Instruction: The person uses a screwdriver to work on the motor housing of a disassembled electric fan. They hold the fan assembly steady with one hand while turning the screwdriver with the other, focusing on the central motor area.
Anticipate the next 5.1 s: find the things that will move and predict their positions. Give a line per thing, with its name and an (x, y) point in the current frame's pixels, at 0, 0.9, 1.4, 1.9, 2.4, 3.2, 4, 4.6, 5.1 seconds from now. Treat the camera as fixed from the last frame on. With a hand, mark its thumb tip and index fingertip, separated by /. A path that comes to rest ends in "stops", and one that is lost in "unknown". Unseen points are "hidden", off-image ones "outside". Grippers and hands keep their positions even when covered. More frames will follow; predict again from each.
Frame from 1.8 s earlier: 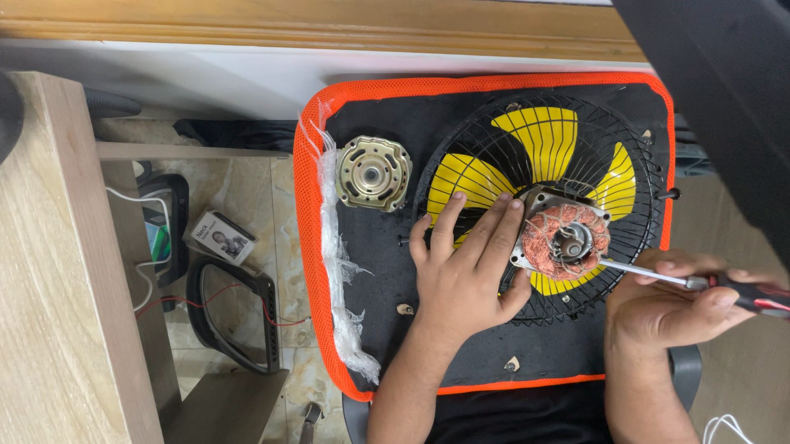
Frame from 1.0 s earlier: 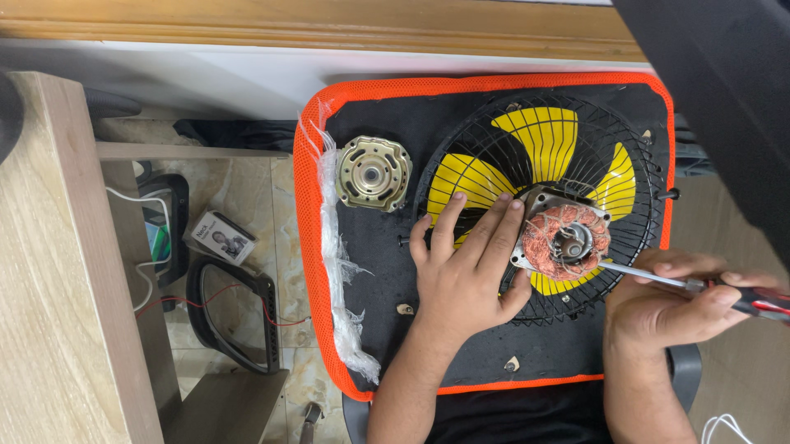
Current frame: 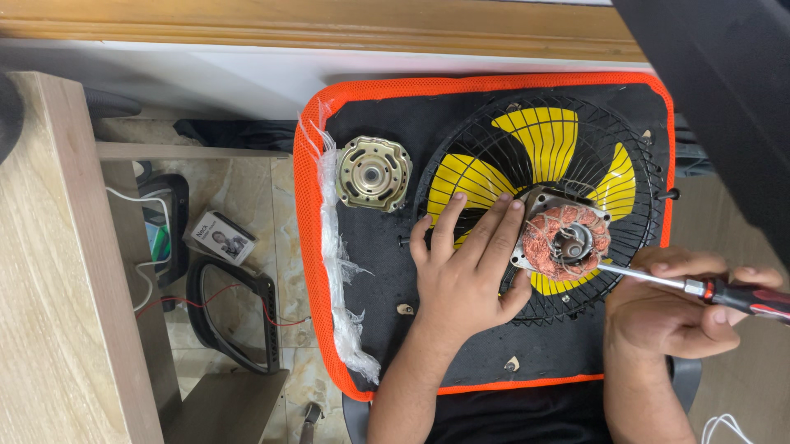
right hand: (723, 301)/(730, 271) (731, 309)/(735, 266) (740, 305)/(723, 274) (727, 293)/(718, 269) (729, 309)/(726, 274) (736, 313)/(722, 278) (727, 301)/(721, 278) (722, 295)/(718, 276) (738, 312)/(711, 280)

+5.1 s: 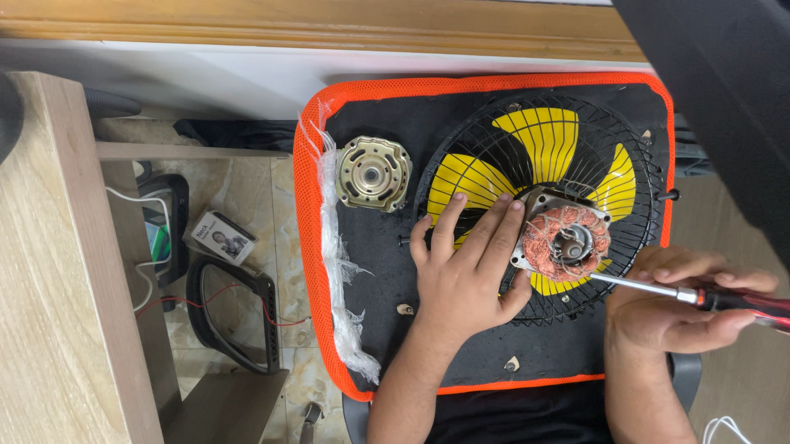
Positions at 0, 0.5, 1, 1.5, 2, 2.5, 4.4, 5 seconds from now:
red and black screwdriver: (690, 296) (691, 292) (689, 291) (689, 289) (689, 283) (704, 268) (680, 239) (671, 252)
left hand: (523, 263)/(515, 204) (523, 264)/(515, 204) (523, 262)/(515, 204) (523, 262)/(514, 204) (522, 262)/(514, 202) (523, 261)/(512, 203) (477, 239)/(465, 212) (478, 239)/(465, 212)
right hand: (738, 312)/(711, 280) (740, 306)/(709, 281) (740, 308)/(706, 281) (733, 308)/(712, 277) (767, 311)/(726, 265) (778, 286)/(737, 262) (742, 248)/(717, 241) (749, 261)/(734, 237)

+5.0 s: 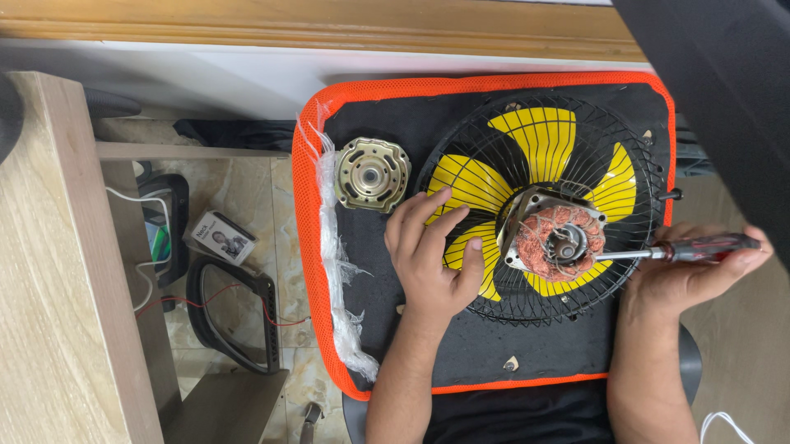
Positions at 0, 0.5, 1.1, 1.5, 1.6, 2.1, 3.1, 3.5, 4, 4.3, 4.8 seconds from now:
red and black screwdriver: (669, 252) (678, 264) (682, 244) (679, 232) (678, 228) (681, 250) (684, 249) (688, 256) (691, 263) (690, 265) (678, 276)
left hand: (475, 238)/(463, 211) (475, 237)/(462, 209) (499, 242)/(473, 216) (487, 239)/(462, 214) stops
right hand: (747, 260)/(732, 236) (766, 290)/(780, 269) (754, 277)/(781, 262) (754, 260)/(761, 246) (747, 259)/(747, 245) (752, 269)/(756, 257) (745, 272)/outside (751, 276)/outside (749, 299)/outside (751, 288)/(771, 280) (756, 301)/(789, 295)

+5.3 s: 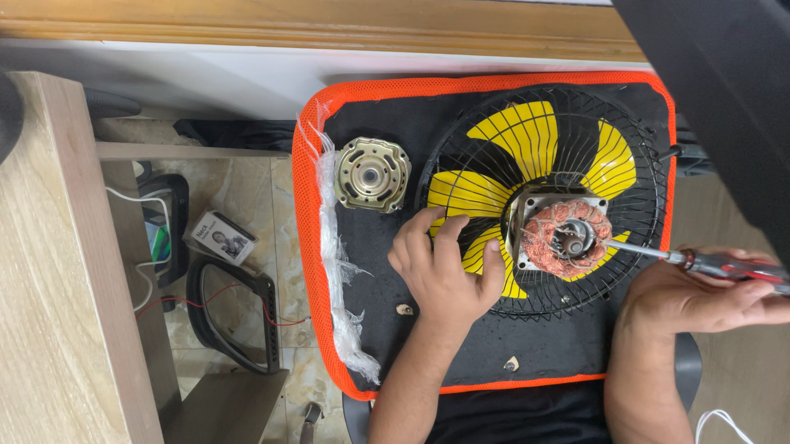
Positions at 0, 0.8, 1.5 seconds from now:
red and black screwdriver: (688, 260) (706, 266) (704, 259)
left hand: (494, 240)/(463, 216) (506, 253)/(482, 217) (545, 272)/(514, 223)
right hand: (766, 284)/(781, 272) (781, 301)/(778, 283) (780, 293)/(774, 275)

